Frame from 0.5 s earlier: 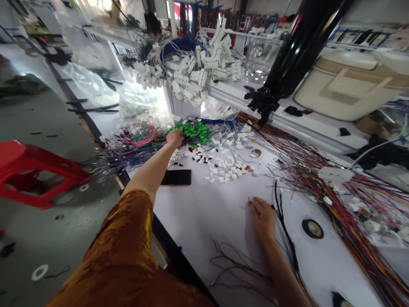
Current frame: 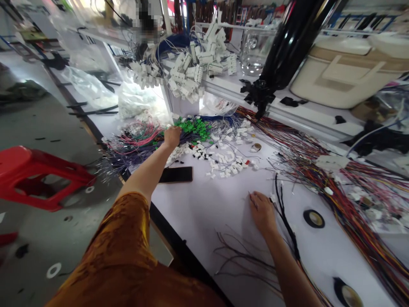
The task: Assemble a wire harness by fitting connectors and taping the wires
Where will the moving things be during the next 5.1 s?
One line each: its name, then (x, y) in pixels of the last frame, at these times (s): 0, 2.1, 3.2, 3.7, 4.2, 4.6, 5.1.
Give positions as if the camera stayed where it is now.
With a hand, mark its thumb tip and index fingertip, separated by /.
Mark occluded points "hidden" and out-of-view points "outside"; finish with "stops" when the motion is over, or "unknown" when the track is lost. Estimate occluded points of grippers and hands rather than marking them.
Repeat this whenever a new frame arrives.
green plastic connector: hidden outside (235, 200) (235, 198) (232, 200) (234, 202) (235, 205)
left hand: (180, 131)/(181, 133) outside (238, 198)/(237, 199) (236, 200)/(235, 198) (235, 196)/(232, 197) (236, 199)/(234, 202) (238, 203)/(234, 207)
right hand: (252, 199)/(249, 196) outside (262, 203)/(258, 201) (253, 200)/(253, 199) (248, 200)/(249, 201) (238, 206)/(237, 211) (239, 210)/(239, 216)

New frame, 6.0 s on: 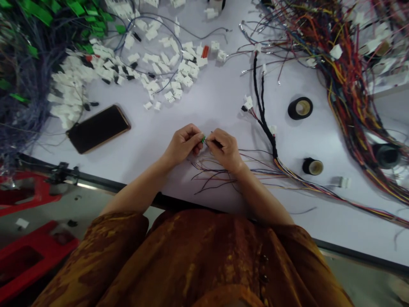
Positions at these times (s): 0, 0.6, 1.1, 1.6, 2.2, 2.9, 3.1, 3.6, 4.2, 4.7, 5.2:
branched multicolored wire harness: (275, 158) (277, 158) (279, 158) (277, 158) (279, 158) (279, 158) (279, 158) (279, 158) (277, 160) (279, 163) (280, 171)
left hand: (205, 136)/(199, 140) (206, 135)/(199, 139) (205, 135)/(200, 140) (205, 137)/(200, 141) (207, 139)/(207, 135) (204, 133)/(201, 139) (204, 133)/(202, 140) (207, 139)/(203, 144) (208, 136)/(203, 142) (210, 137)/(203, 138) (214, 146)/(208, 145)
right hand: (208, 141)/(210, 149) (209, 139)/(210, 146) (209, 141)/(208, 145) (208, 140)/(208, 145) (214, 139)/(209, 118) (212, 140)/(212, 145) (212, 141)/(212, 147) (212, 143)/(213, 147) (212, 145)/(212, 148) (213, 143)/(211, 142) (216, 149)/(214, 150)

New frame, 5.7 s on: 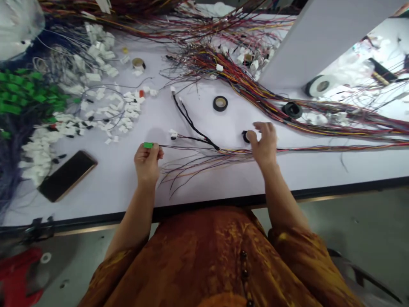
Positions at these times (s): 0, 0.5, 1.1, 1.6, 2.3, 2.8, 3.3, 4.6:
green plastic connector: (148, 146) (148, 143) (157, 146) (158, 147) (150, 141) (158, 143) (161, 145) (154, 154)
small black tape roll: (249, 136) (177, 132) (174, 138) (184, 139) (180, 151) (195, 139) (205, 148) (200, 145)
branched multicolored wire harness: (219, 149) (195, 146) (213, 148) (214, 148) (218, 151) (215, 152) (217, 153) (220, 153)
left hand: (160, 144)/(156, 150) (158, 141)/(157, 145) (162, 143)/(162, 145) (165, 143)/(162, 147) (177, 143)/(180, 146) (182, 144)/(182, 146) (194, 147)/(195, 146) (196, 150)/(197, 153)
right hand: (240, 137)/(237, 134) (176, 127)/(178, 126) (169, 140)/(174, 137) (180, 137)/(183, 133) (187, 154)/(188, 144) (196, 147)/(199, 141) (209, 150)/(204, 144) (205, 150)/(207, 147)

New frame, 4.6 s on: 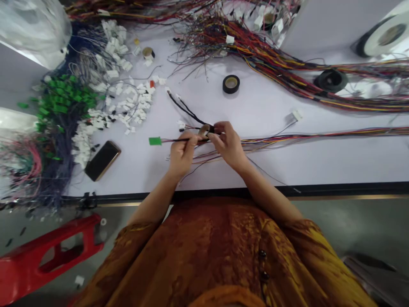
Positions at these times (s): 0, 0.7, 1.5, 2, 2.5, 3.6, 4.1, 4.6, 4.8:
green plastic connector: (155, 141) (146, 121) (214, 197) (166, 91) (277, 205) (149, 143) (170, 115) (164, 114) (153, 125)
small black tape roll: (206, 132) (211, 139) (218, 135) (237, 139) (217, 141) (233, 136) (233, 143) (253, 123) (268, 120)
left hand: (196, 137)/(200, 140) (205, 128)/(210, 132) (224, 156)/(224, 158) (225, 135)/(222, 137) (228, 151)/(233, 149) (217, 141)/(218, 144) (226, 145)/(221, 144) (221, 142)/(217, 142) (219, 142)/(219, 143)
right hand: (208, 137)/(211, 134) (218, 151)/(214, 143) (222, 135)/(223, 129) (239, 142)/(240, 132) (228, 135)/(226, 136) (234, 133)/(227, 128) (228, 146)/(226, 147) (235, 129)/(241, 129) (224, 141)/(226, 139)

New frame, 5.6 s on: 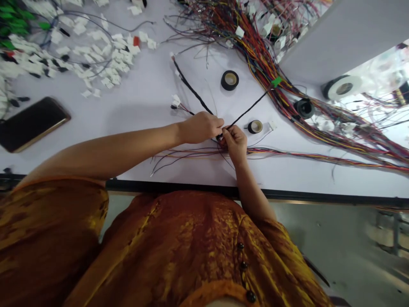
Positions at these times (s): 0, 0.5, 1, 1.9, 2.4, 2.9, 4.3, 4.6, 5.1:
green plastic connector: (277, 82) (294, 45) (240, 62) (237, 68) stops
branched multicolored wire harness: (222, 136) (227, 128) (225, 122) (224, 125) (215, 129) (212, 128) (215, 130) (212, 130) (207, 121)
white multi-pin connector: (270, 126) (270, 126) (270, 126) (326, 130) (126, 126) (123, 118) (147, 142) (136, 139) (131, 136)
left hand: (215, 133)/(214, 136) (197, 147)/(197, 149) (164, 149)/(164, 155) (210, 125)/(211, 122) (131, 126)/(137, 119) (124, 110)/(127, 114) (151, 143)/(152, 134) (140, 141)/(141, 129) (133, 135)/(137, 125)
right hand: (223, 128)/(224, 134) (232, 111)/(233, 116) (230, 105)/(231, 98) (330, 118)/(327, 115) (186, 144)/(186, 128) (229, 142)/(229, 137) (174, 139)/(176, 133) (214, 135)/(211, 137) (207, 131)/(208, 133)

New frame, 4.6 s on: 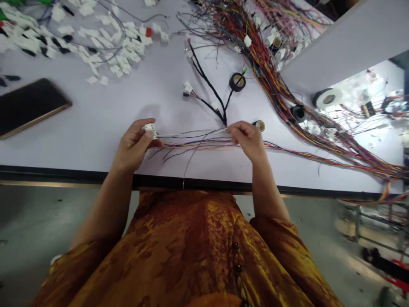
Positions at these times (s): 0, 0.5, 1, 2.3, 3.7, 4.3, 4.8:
branched multicolored wire harness: (226, 126) (221, 118) (220, 123) (226, 128) (218, 115) (216, 107) (218, 110)
white multi-pin connector: (151, 131) (148, 127) (145, 114) (145, 108) (151, 100) (153, 103) (155, 104)
left hand: (154, 133)/(154, 122) (150, 127)/(152, 117) (140, 105)/(149, 105) (147, 107)/(149, 103) (147, 92)/(151, 90) (149, 95)/(155, 94) (152, 94)/(158, 95)
right hand: (227, 131)/(223, 133) (216, 128)/(217, 130) (199, 108)/(202, 110) (231, 138)/(231, 142) (165, 95)/(173, 100) (175, 76)/(182, 86) (173, 81)/(179, 89)

